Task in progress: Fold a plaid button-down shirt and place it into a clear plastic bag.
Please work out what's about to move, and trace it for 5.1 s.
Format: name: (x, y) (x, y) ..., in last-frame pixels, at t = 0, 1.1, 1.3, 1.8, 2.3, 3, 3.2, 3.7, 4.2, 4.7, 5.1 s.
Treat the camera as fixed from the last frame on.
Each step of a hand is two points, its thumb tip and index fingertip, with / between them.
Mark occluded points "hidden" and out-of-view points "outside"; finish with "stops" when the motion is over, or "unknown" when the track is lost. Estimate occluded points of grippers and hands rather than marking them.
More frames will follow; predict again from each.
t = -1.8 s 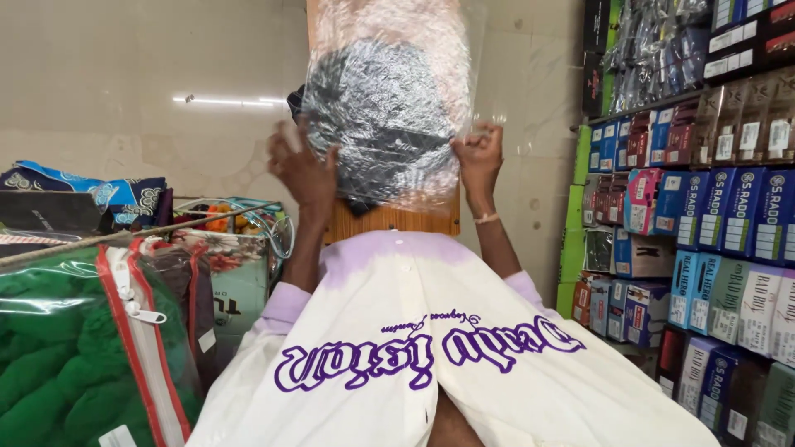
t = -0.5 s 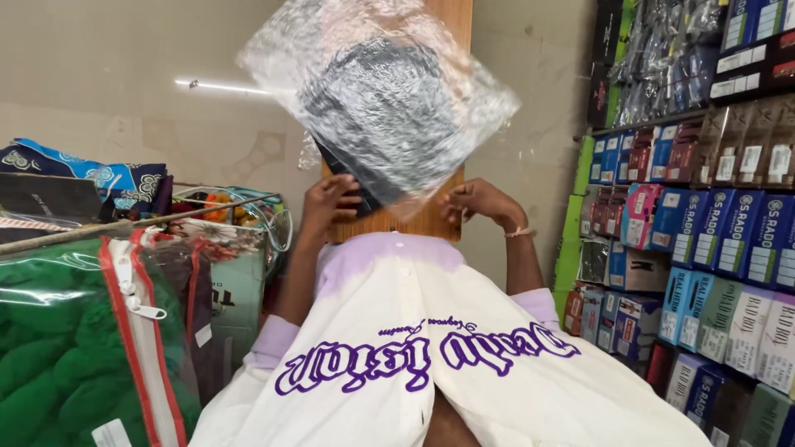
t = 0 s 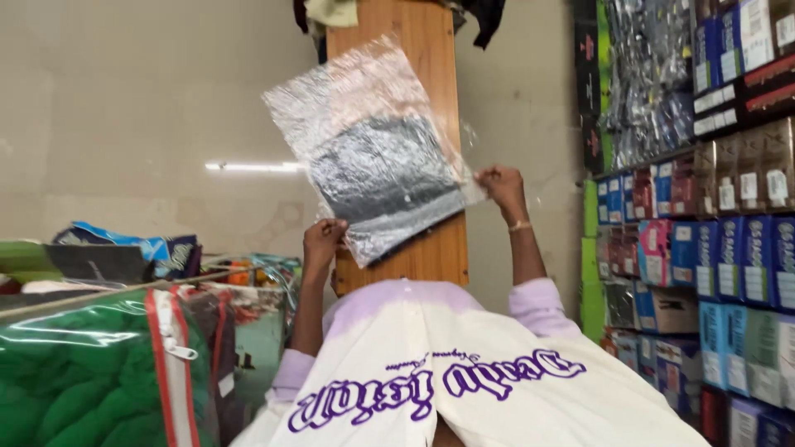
clear plastic bag: (370, 151) (380, 173) (380, 170) (382, 162) (378, 163) (382, 172) (384, 172) (387, 172) (331, 176) (346, 161) (320, 130)
folded dark plaid shirt: (383, 186) (383, 186) (383, 186) (383, 186) (383, 186) (383, 186) (383, 186) (383, 186) (383, 186) (391, 180) (402, 185)
left hand: (347, 223)/(346, 227) (343, 220)/(345, 220) (332, 211)/(329, 215) (356, 231)/(347, 226) (355, 227)/(346, 222) (302, 210)/(300, 208) (300, 201)/(298, 203) (319, 194)/(302, 181) (414, 224)/(398, 193) (330, 200)/(333, 192) (311, 169)/(312, 165)
right hand: (474, 175)/(478, 175) (461, 173)/(467, 177) (460, 183)/(468, 187) (465, 187)/(472, 192) (464, 190)/(470, 194) (493, 181)/(488, 177) (486, 186)/(484, 183) (485, 198)/(486, 199) (420, 201)/(410, 199) (421, 181)/(453, 150) (444, 190)/(446, 193)

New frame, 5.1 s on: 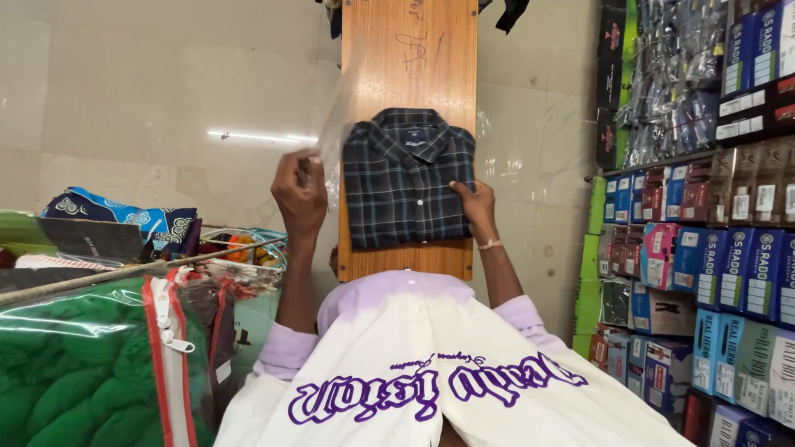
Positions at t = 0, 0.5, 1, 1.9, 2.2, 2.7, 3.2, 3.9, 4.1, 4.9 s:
clear plastic bag: (325, 118) (366, 86) (352, 107) (349, 56) (307, 59) (368, 99) (377, 111) (396, 108) (408, 96) (382, 84)
folded dark plaid shirt: (409, 180) (429, 167) (424, 172) (432, 199) (453, 190) (495, 202) (514, 187) (477, 202) (477, 200) (418, 190)
left hand: (315, 159)/(316, 154) (351, 138)/(356, 129) (330, 155)/(346, 148) (339, 82)/(344, 73) (334, 108)/(330, 105) (393, 169)/(390, 189) (383, 188)/(381, 150) (410, 131)/(407, 128) (420, 116)/(416, 116) (446, 117)/(451, 99)
right hand: (451, 184)/(453, 186) (465, 203)/(463, 204) (442, 190)/(410, 137) (442, 184)/(442, 165) (474, 190)/(468, 162) (526, 205)/(522, 184) (557, 200)/(542, 192) (510, 207)/(501, 204) (498, 205)/(506, 184) (433, 191)/(445, 168)

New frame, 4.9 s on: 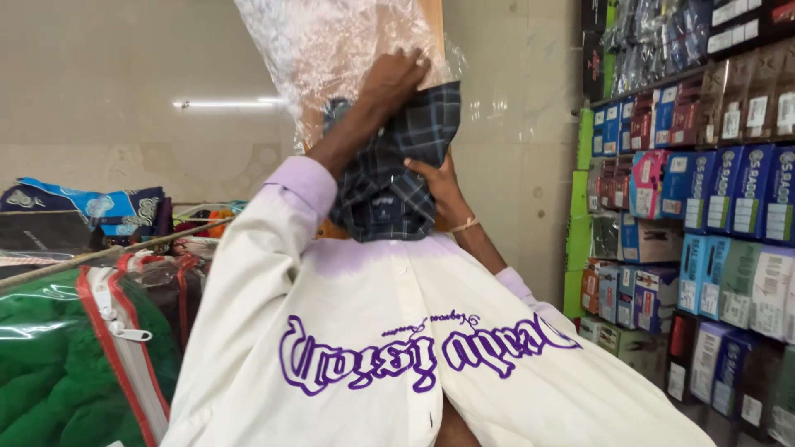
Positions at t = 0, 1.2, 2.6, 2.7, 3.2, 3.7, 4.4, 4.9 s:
clear plastic bag: (345, 50) (409, 58) (358, 48) (366, 44) (374, 38) (388, 38) (398, 41) (390, 63)
folded dark plaid shirt: (395, 161) (407, 150) (391, 151) (385, 146) (383, 128) (381, 122) (386, 122) (380, 105)
left hand: (419, 80)/(421, 58) (347, 104)/(331, 95) (423, 132)/(435, 108) (427, 145)/(439, 120) (292, 126)/(305, 114) (375, 182)/(366, 151) (374, 167)/(364, 150) (364, 178)/(365, 161)
right hand: (409, 161)/(421, 135) (429, 141)/(431, 128) (420, 149)/(419, 132) (422, 143)/(417, 130) (426, 124)/(428, 108) (420, 113)/(407, 107) (417, 110)/(405, 109) (411, 89)/(414, 84)

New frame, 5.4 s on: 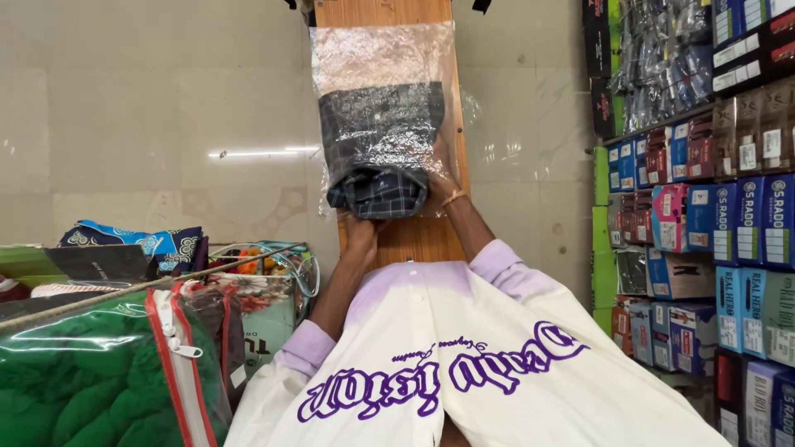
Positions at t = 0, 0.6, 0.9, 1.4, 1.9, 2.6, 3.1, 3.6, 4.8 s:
clear plastic bag: (383, 109) (386, 118) (389, 110) (397, 111) (388, 127) (368, 149) (381, 137) (397, 127) (405, 139)
folded dark plaid shirt: (381, 147) (385, 122) (388, 104) (397, 96) (388, 107) (397, 144) (395, 158) (398, 154) (399, 167)
left hand: (375, 207)/(374, 194) (387, 207)/(385, 199) (386, 209)/(387, 204) (388, 224)/(390, 223) (386, 157)/(370, 128) (393, 161)/(383, 134) (385, 157)/(369, 131) (393, 162)/(380, 134) (353, 101)/(329, 83)
right hand: (410, 131)/(410, 124) (400, 137)/(429, 104) (388, 203)/(395, 196) (382, 218)/(385, 218) (398, 154)/(405, 117) (407, 155)/(413, 122) (416, 146)/(426, 117) (416, 147)/(436, 121) (467, 106)/(469, 99)

